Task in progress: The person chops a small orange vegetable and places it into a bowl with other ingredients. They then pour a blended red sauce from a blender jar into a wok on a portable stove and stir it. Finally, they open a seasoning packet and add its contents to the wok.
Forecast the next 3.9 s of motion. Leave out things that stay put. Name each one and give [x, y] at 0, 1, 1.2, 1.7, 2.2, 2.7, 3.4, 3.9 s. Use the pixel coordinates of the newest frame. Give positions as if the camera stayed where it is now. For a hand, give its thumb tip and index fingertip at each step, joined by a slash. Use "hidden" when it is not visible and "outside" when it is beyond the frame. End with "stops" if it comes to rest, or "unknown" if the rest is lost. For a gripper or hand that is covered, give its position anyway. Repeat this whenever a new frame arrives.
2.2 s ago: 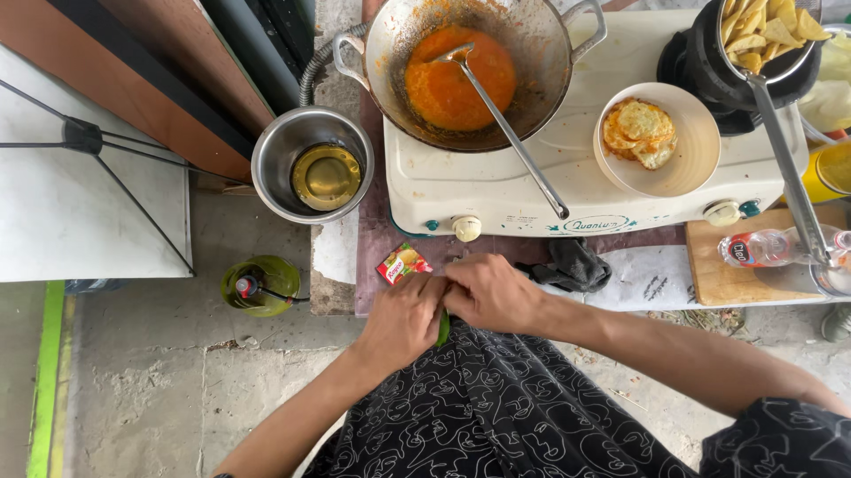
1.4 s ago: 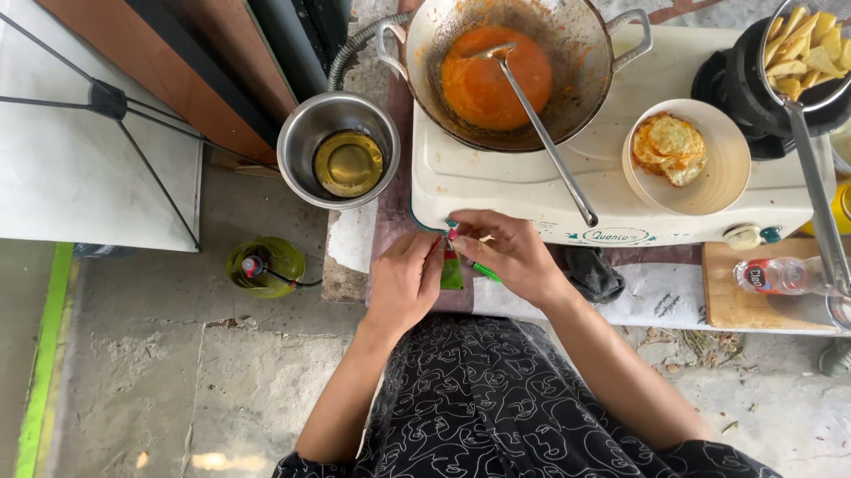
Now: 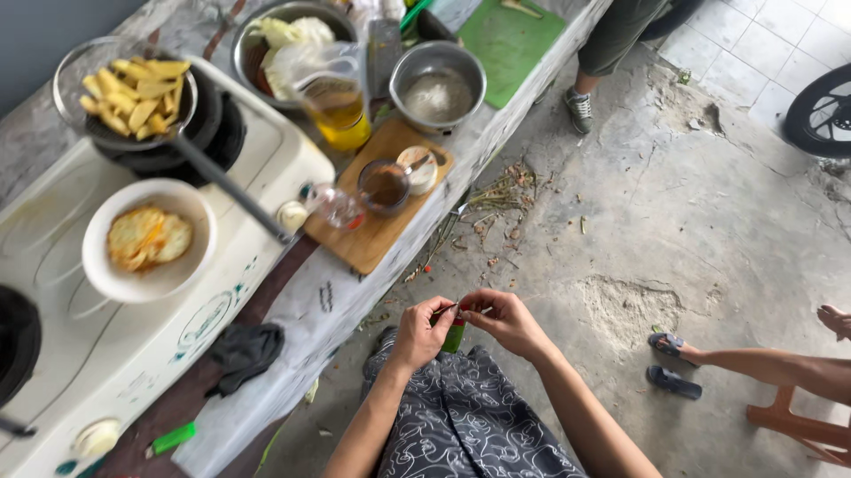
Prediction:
green and red seasoning packet: [453, 332] [469, 200] [457, 210] [444, 199] [451, 189] [440, 187] stops
small white jar with a spoon: [418, 170] [444, 140] [454, 140] [524, 33] stops
clear blender jar: [383, 187] [383, 187] [383, 187] [383, 187] [414, 159] outside outside outside
cleaver with a white handle: [386, 42] [386, 42] [386, 42] [386, 42] [386, 42] [386, 42] [403, 44] [416, 35]
left hand: [452, 309]/[453, 310] [464, 196]/[458, 197] [450, 204]/[442, 201] [437, 191]/[429, 192] [447, 183]/[439, 171] [429, 178]/[425, 182] [421, 171]/[417, 176] [424, 174]/[416, 179]
right hand: [464, 315]/[460, 308] [451, 177]/[442, 132] [461, 173]/[448, 131] [514, 64]/[539, 18] [449, 173]/[407, 113] [497, 6]/outside [439, 16]/[416, 9] [436, 26]/[430, 12]

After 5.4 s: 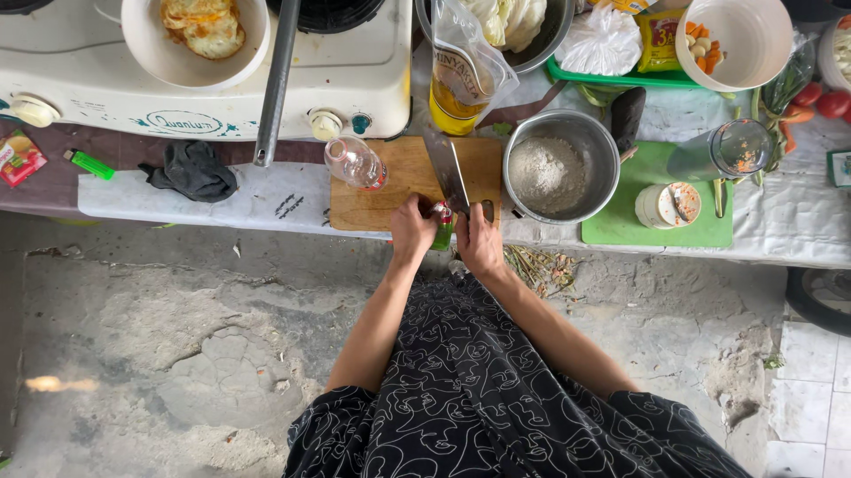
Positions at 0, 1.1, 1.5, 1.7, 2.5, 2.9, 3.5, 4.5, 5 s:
green and red seasoning packet: [441, 227] [447, 257] [424, 240] [430, 243] [406, 273] [315, 295] [25, 260] outside outside
cleaver with a white handle: [449, 179] [446, 185] [452, 183] [462, 182] [447, 184] [405, 219] [405, 219] [405, 219] hidden
left hand: [437, 210]/[430, 205] [447, 236]/[451, 232] [426, 231]/[423, 232] [430, 232]/[427, 224] [406, 257]/[406, 249] [307, 281]/[310, 272] [31, 278]/[42, 263] outside outside
right hand: [461, 215]/[467, 213] [460, 220]/[468, 221] [470, 220]/[473, 223] [472, 217]/[475, 223] [468, 201]/[472, 184] [388, 244]/[386, 232] [24, 230]/[39, 230] outside outside

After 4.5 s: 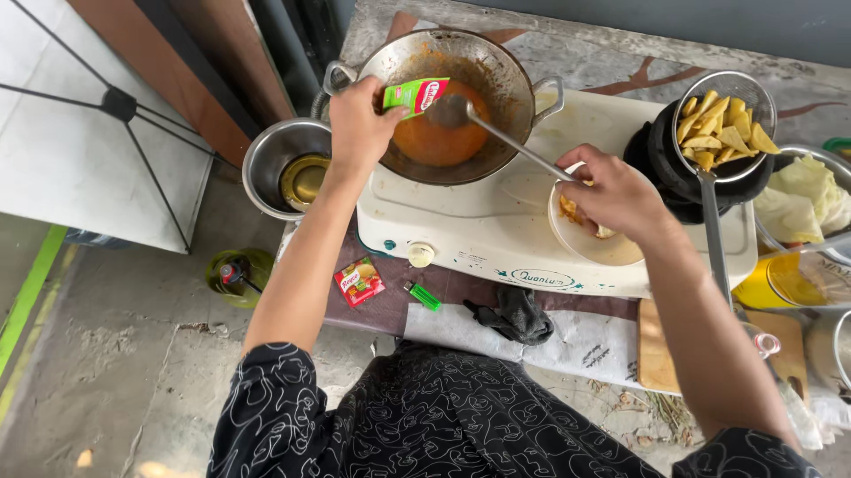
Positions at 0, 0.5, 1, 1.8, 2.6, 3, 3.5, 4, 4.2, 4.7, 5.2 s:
green and red seasoning packet: [415, 97] [442, 95] [447, 95] [449, 91] [436, 94] [439, 66] [365, 110] [340, 283] [344, 284] [349, 253] [376, 281]
long metal spatula: [512, 143] [511, 145] [516, 143] [519, 136] [536, 117] [536, 117] [523, 139] [489, 145] [518, 154] [538, 145] [513, 155]
left hand: [407, 108]/[389, 97] [427, 98]/[424, 84] [436, 99]/[429, 85] [430, 89]/[440, 76] [431, 95]/[423, 79] [434, 65]/[421, 60] [354, 125]/[343, 112] [338, 289]/[338, 277] [337, 292]/[337, 278] [336, 256]/[339, 248] [373, 289]/[372, 279]
right hand: [563, 189]/[562, 171] [573, 168]/[566, 166] [575, 164]/[568, 161] [571, 167]/[579, 151] [592, 156]/[603, 134] [593, 159]/[598, 149] [562, 174]/[569, 167] [537, 182]/[544, 176] [566, 188]/[573, 177] [579, 181]/[590, 170] [577, 204]/[583, 189]

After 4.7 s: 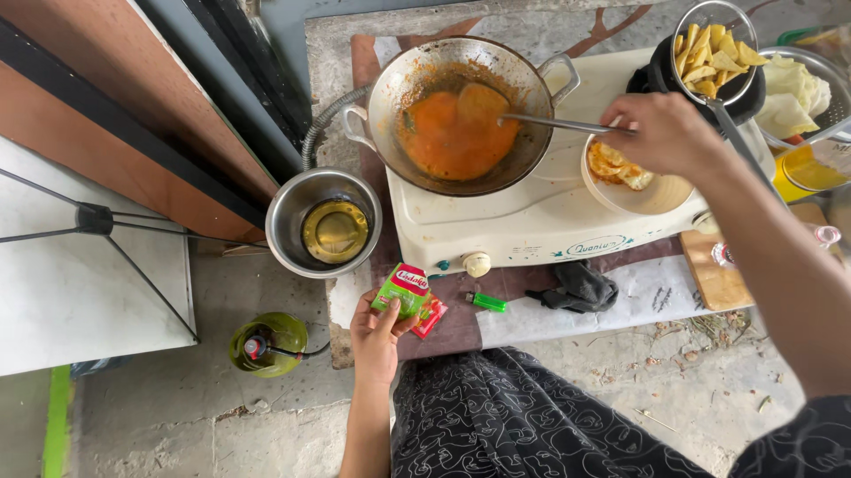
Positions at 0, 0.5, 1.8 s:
green and red seasoning packet: [403, 292] [434, 308] [453, 117]
long metal spatula: [548, 122] [536, 140] [552, 126]
left hand: [394, 301]/[390, 292] [436, 317]/[429, 308] [438, 117]/[436, 103]
right hand: [600, 142]/[603, 128] [615, 162]/[612, 147] [606, 153]/[619, 140]

